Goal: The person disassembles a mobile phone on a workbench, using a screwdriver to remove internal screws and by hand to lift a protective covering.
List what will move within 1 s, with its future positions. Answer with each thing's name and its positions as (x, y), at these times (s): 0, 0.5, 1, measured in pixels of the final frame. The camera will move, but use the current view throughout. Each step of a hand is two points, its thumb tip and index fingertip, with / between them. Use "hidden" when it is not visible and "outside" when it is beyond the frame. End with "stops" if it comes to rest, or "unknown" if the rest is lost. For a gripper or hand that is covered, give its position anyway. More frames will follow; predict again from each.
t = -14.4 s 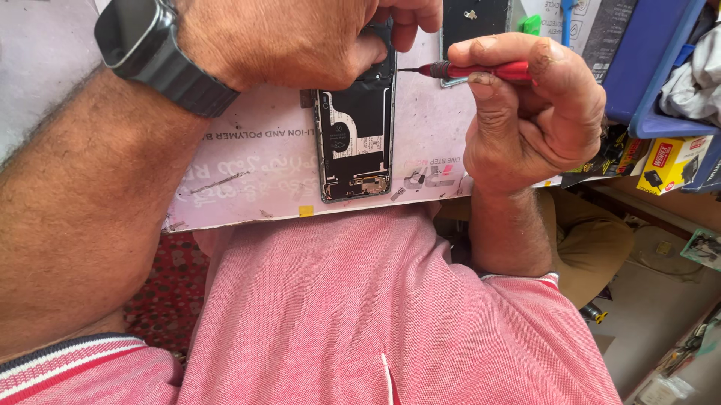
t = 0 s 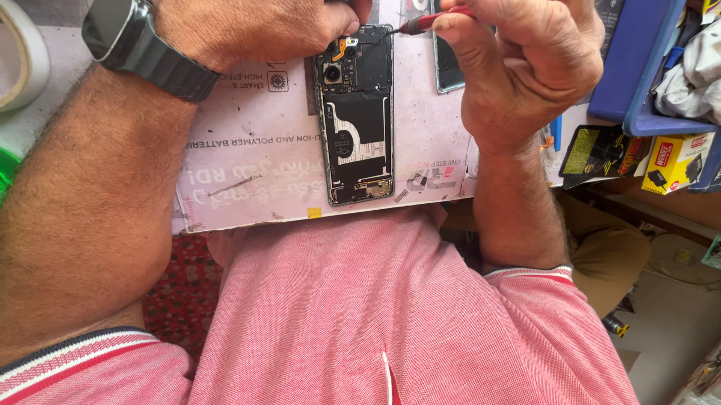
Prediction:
left hand: (342, 19)/(356, 19) (350, 22)/(357, 15) (347, 23)/(385, 3)
right hand: (437, 21)/outside (436, 20)/outside (413, 42)/(453, 5)

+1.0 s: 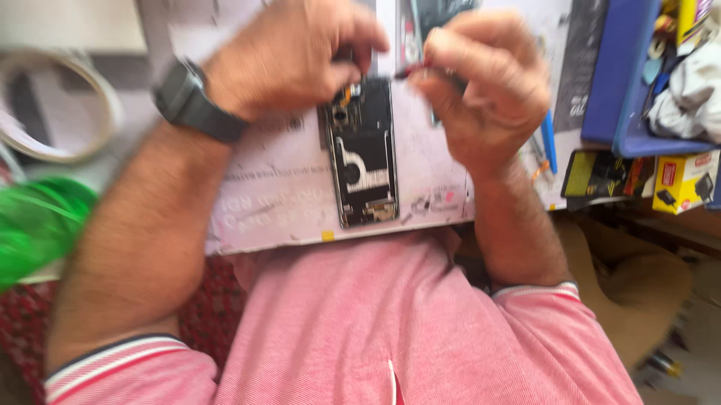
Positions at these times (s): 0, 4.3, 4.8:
red precision screwdriver: (426, 68) (431, 57) (438, 57)
left hand: (355, 70)/(387, 53) (355, 61)/(363, 58) unknown
right hand: (409, 85)/(439, 56) (429, 66)/(454, 46) (440, 61)/(470, 34)

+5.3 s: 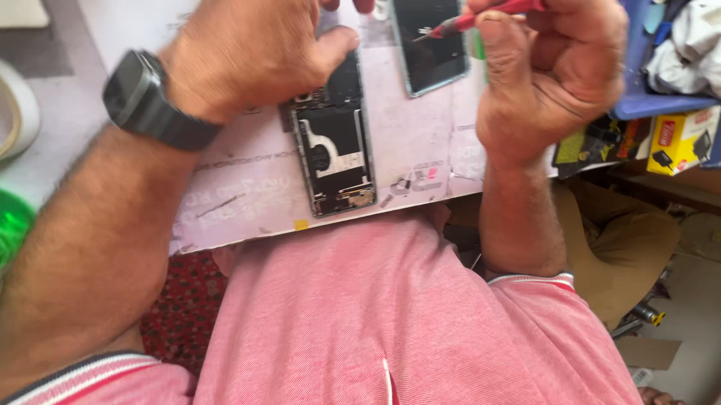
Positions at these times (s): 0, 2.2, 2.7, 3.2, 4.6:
red precision screwdriver: (475, 17) (380, 37) (370, 34) (342, 40) (343, 39)
right hand: (488, 15)/outside (381, 35)/outside (369, 40)/outside (341, 51)/(360, 22) (343, 45)/(358, 13)

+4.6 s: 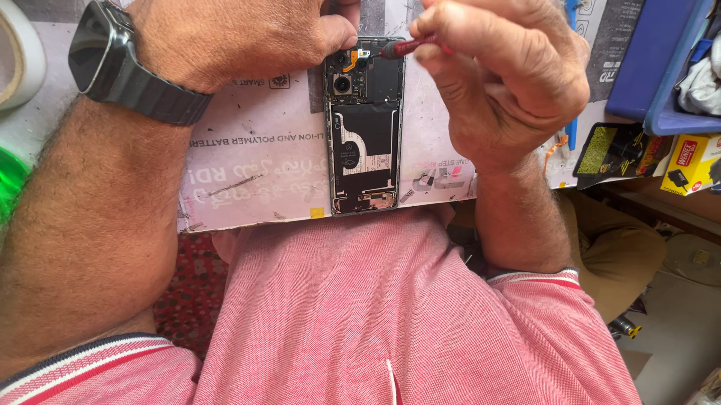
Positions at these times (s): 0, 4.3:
red precision screwdriver: (415, 46) (548, 42)
right hand: (410, 51)/(440, 21) (566, 38)/(616, 22)

